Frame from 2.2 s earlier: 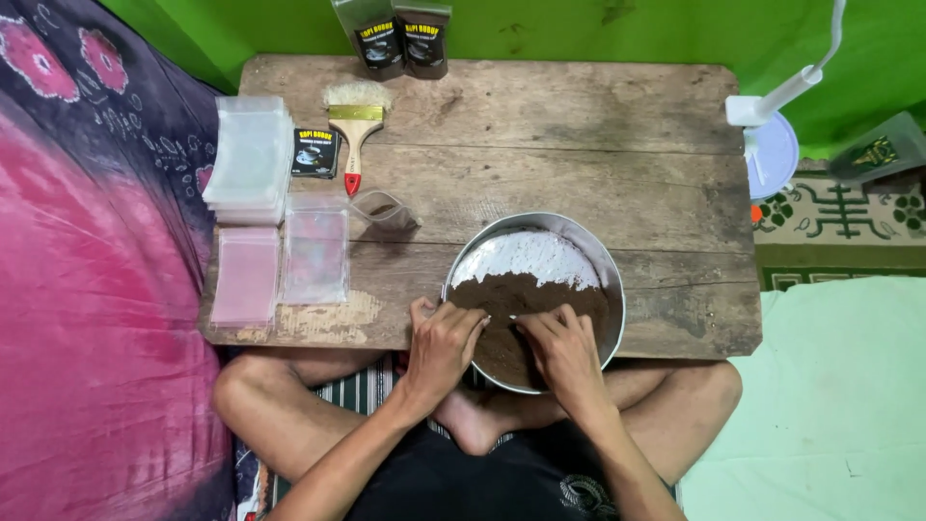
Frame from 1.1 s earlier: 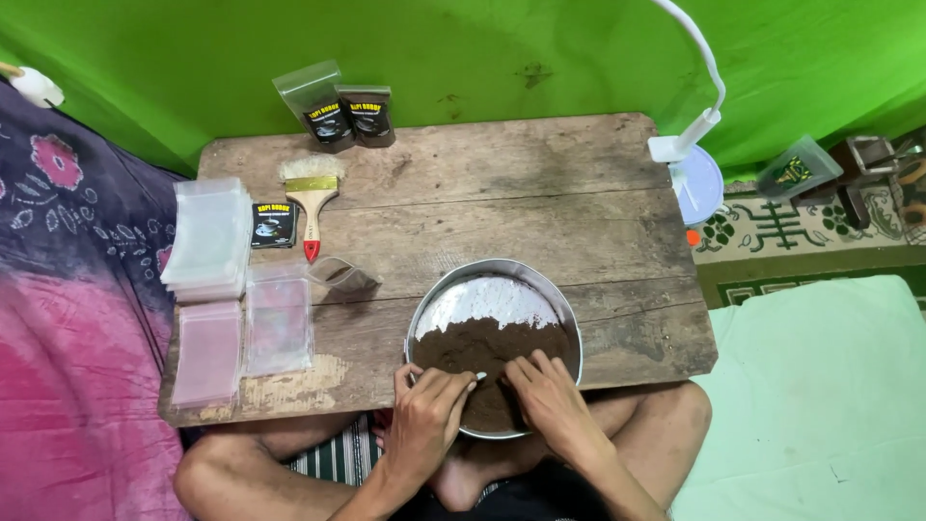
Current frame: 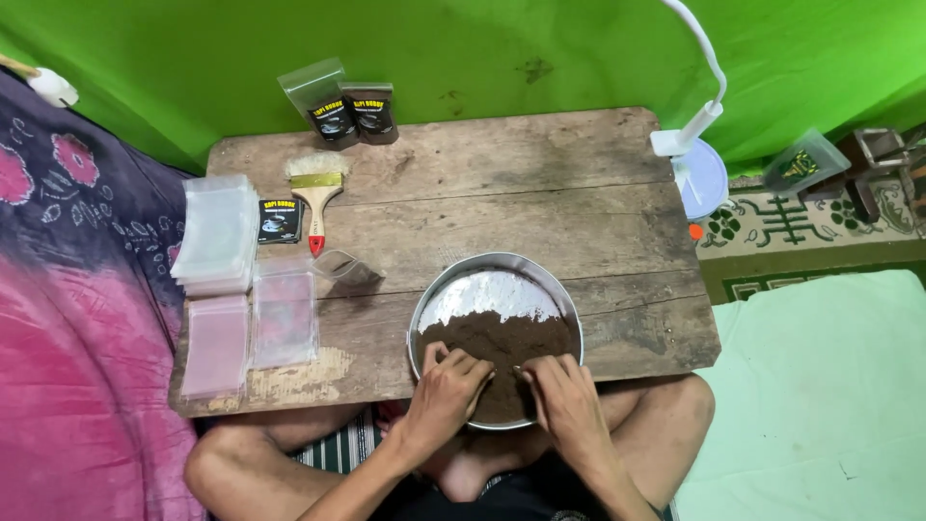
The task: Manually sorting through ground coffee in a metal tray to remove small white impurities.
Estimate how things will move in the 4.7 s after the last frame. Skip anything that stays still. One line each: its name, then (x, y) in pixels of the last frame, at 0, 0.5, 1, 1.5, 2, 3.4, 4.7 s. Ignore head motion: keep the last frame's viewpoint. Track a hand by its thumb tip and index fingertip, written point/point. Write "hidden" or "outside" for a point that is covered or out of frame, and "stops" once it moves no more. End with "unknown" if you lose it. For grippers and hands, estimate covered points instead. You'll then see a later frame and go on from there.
small metal spoon: (489, 375) (482, 365) (483, 363) (484, 374) (485, 367) (477, 355) (473, 347)
small metal spoon: (521, 370) (509, 375) (514, 366) (522, 356) (526, 363) (516, 368) (534, 342)
left hand: (486, 376)/(488, 365) (470, 377)/(477, 362) (474, 371)/(478, 354) (477, 376)/(480, 369) (472, 375)/(483, 357) (467, 368)/(472, 354) (463, 349)/(465, 337)
right hand: (527, 380)/(525, 369) (509, 376)/(510, 368) (527, 374)/(520, 363) (534, 361)/(530, 353) (530, 372)/(529, 360) (525, 379)/(521, 362) (535, 352)/(535, 338)

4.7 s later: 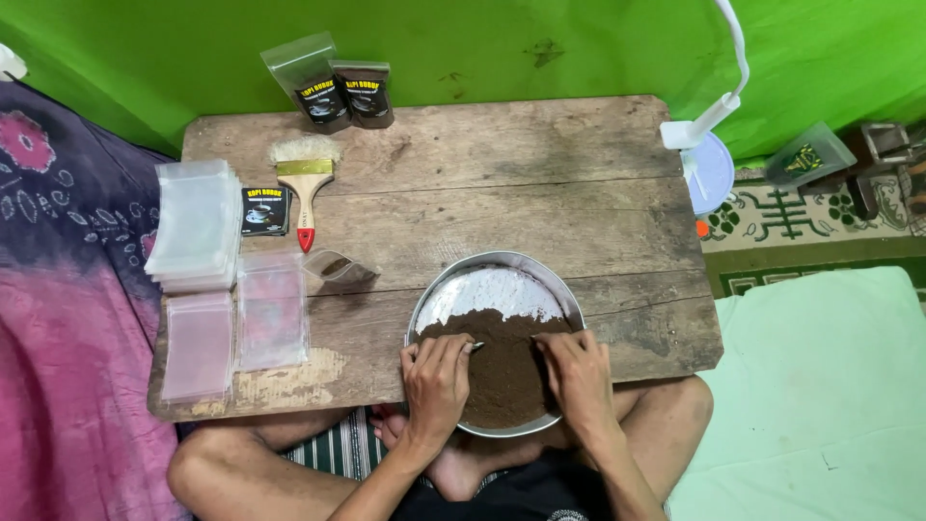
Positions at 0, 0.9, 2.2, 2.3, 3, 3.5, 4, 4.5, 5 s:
small metal spoon: (537, 340) (520, 362) (507, 361) (510, 365) (521, 340) (512, 348) (522, 348) (513, 366) (518, 366)
left hand: (466, 348)/(468, 335) (468, 347)/(471, 332) (467, 344)/(470, 330) (468, 344)/(471, 331) (477, 365)/(485, 352) (474, 350)/(479, 337) (470, 354)/(475, 346) stops
right hand: (538, 351)/(538, 336) (527, 386)/(521, 363) (513, 367)/(510, 359) (515, 369)/(512, 360) (530, 346)/(526, 339) (520, 355)/(530, 334) (528, 350)/(529, 338) (516, 369)/(513, 360) (530, 373)/(524, 361)

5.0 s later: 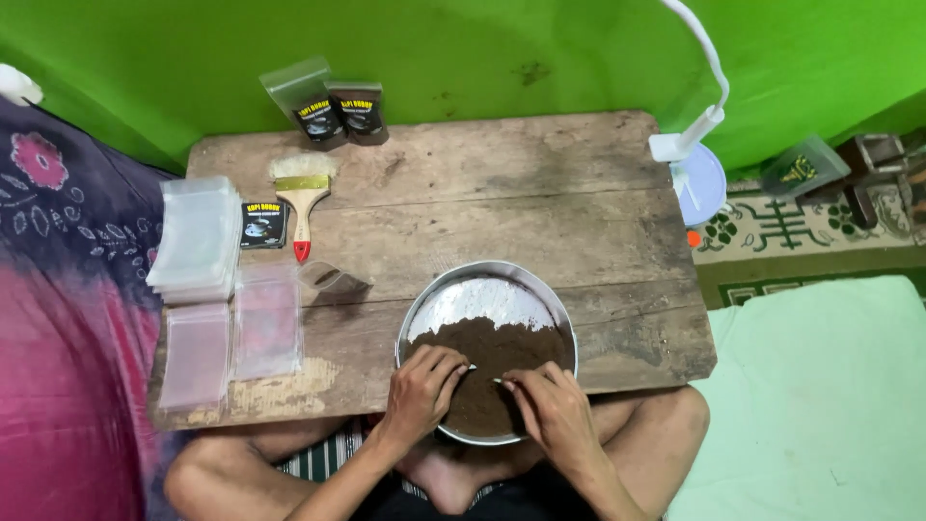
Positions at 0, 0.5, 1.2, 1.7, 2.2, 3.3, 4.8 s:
small metal spoon: (470, 368) (476, 365) (479, 361) (499, 371) (487, 366) (477, 371) (485, 380)
small metal spoon: (501, 382) (498, 388) (512, 379) (520, 345) (518, 350) (514, 371) (521, 383)
left hand: (460, 367)/(464, 361) (465, 365)/(472, 357) (468, 362)/(474, 355) (491, 378)/(497, 366) (473, 374)/(482, 358) (464, 378)/(472, 362) (482, 382)/(483, 378)
right hand: (512, 388)/(506, 376) (508, 400)/(500, 385) (520, 388)/(516, 375) (532, 351)/(534, 338) (528, 352)/(526, 340) (526, 382)/(521, 363) (535, 393)/(523, 384)

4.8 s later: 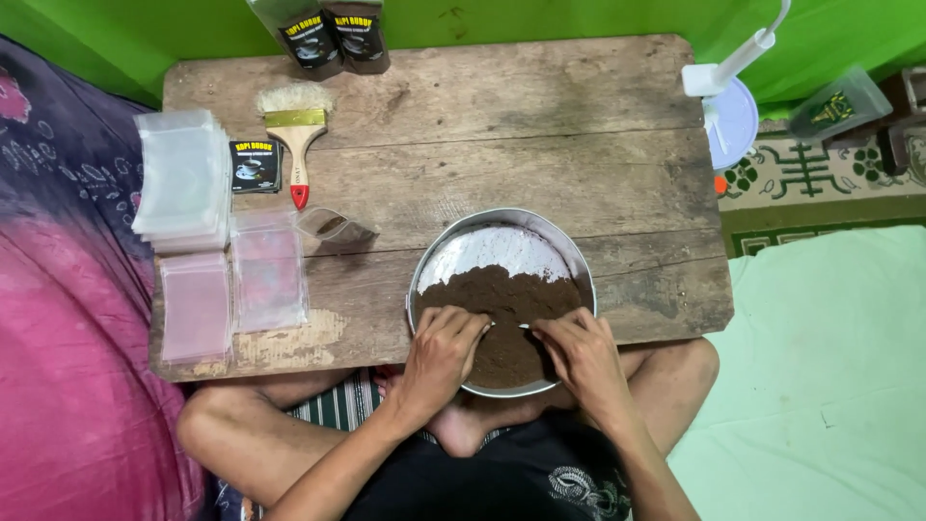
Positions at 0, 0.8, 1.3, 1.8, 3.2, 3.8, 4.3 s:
small metal spoon: (489, 324) (479, 309) (467, 320) (449, 310) (455, 331) (481, 346) (485, 343)
small metal spoon: (527, 327) (506, 323) (505, 328) (552, 312) (529, 329) (531, 345) (520, 341)
left hand: (486, 327)/(487, 323) (465, 321)/(474, 306) (458, 329)/(464, 312) (442, 317)/(444, 303) (448, 330)/(452, 316) (479, 350)/(480, 346) (481, 348)/(485, 341)
right hand: (541, 337)/(529, 328) (520, 339)/(512, 323) (516, 343)/(508, 327) (562, 321)/(564, 303) (538, 339)/(536, 322) (533, 348)/(528, 347) (531, 347)/(522, 340)

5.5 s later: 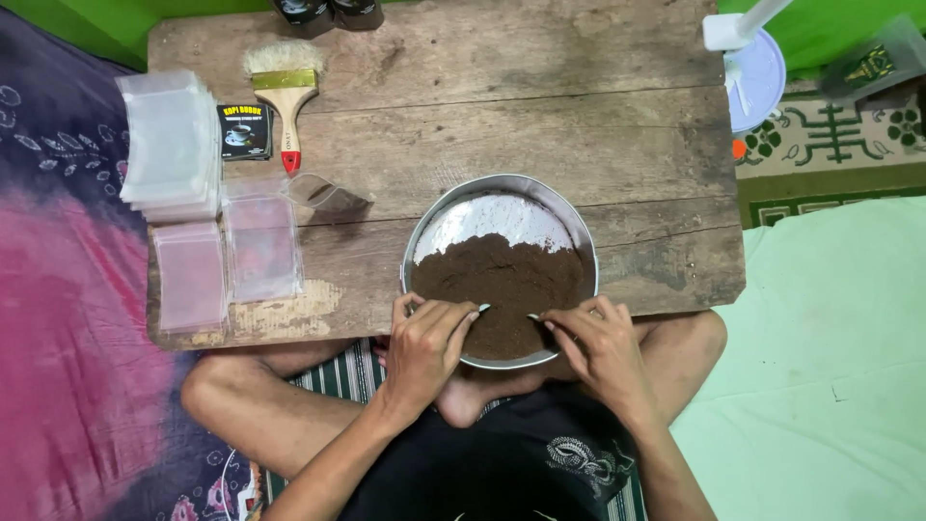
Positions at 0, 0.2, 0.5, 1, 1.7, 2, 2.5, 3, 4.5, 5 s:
small metal spoon: (480, 308) (491, 308) (477, 260) (489, 289) (464, 301) (477, 300) (508, 300) (535, 300) (484, 297) (501, 304)
small metal spoon: (537, 318) (537, 305) (512, 251) (531, 298) (489, 294) (502, 299) (531, 295) (553, 299) (504, 300) (522, 301)
left hand: (474, 315)/(478, 312) (485, 316)/(488, 311) (470, 270)/(477, 263) (477, 309)/(485, 295) (457, 303)/(463, 301) (467, 309)/(474, 305) (497, 308)/(507, 303) (524, 305)/(533, 302) (473, 314)/(488, 306) (491, 315)/(503, 308)
right hand: (551, 326)/(543, 319) (555, 312)/(546, 306) (527, 265)/(517, 258) (547, 320)/(539, 301) (500, 305)/(491, 300) (514, 312)/(504, 305) (544, 311)/(532, 303) (565, 315)/(555, 308) (513, 316)/(504, 310) (532, 309)/(523, 308)

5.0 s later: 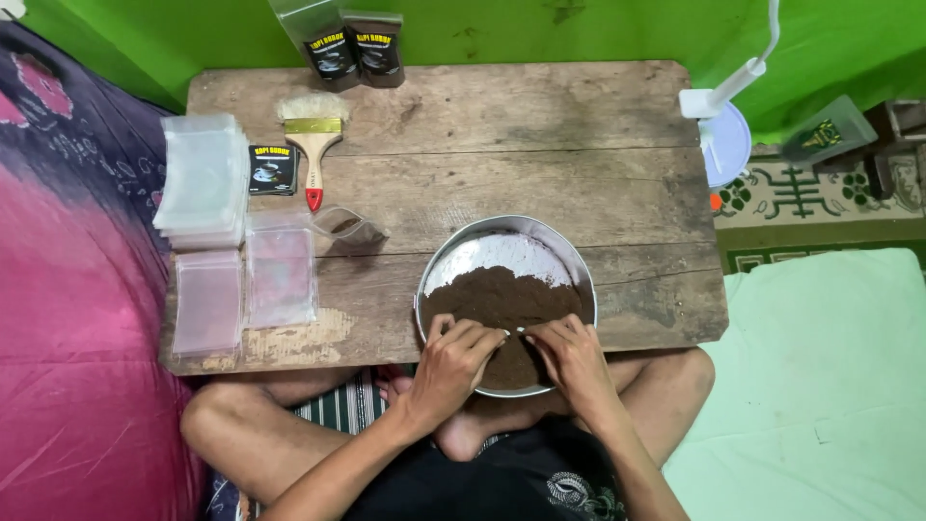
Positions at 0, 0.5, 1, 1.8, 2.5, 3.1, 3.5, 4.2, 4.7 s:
small metal spoon: (503, 333) (517, 335) (509, 322) (467, 331) (458, 328) (458, 340) (460, 334) (467, 344) (457, 353)
small metal spoon: (522, 331) (540, 327) (549, 320) (485, 331) (472, 332) (507, 339) (497, 345) (497, 368) (507, 366)
left hand: (494, 343)/(505, 337) (506, 341)/(515, 327) (496, 334)/(505, 317) (455, 339)/(463, 322) (449, 337)/(454, 322) (452, 343)/(457, 335) (454, 336)/(460, 326) (464, 343)/(467, 334) (454, 351)/(463, 337)
right hand: (532, 339)/(523, 338) (551, 342)/(545, 325) (558, 339)/(555, 320) (497, 345)/(490, 329) (482, 342)/(478, 330) (517, 347)/(513, 335) (508, 351)/(505, 340) (508, 366)/(506, 362) (519, 371)/(513, 362)

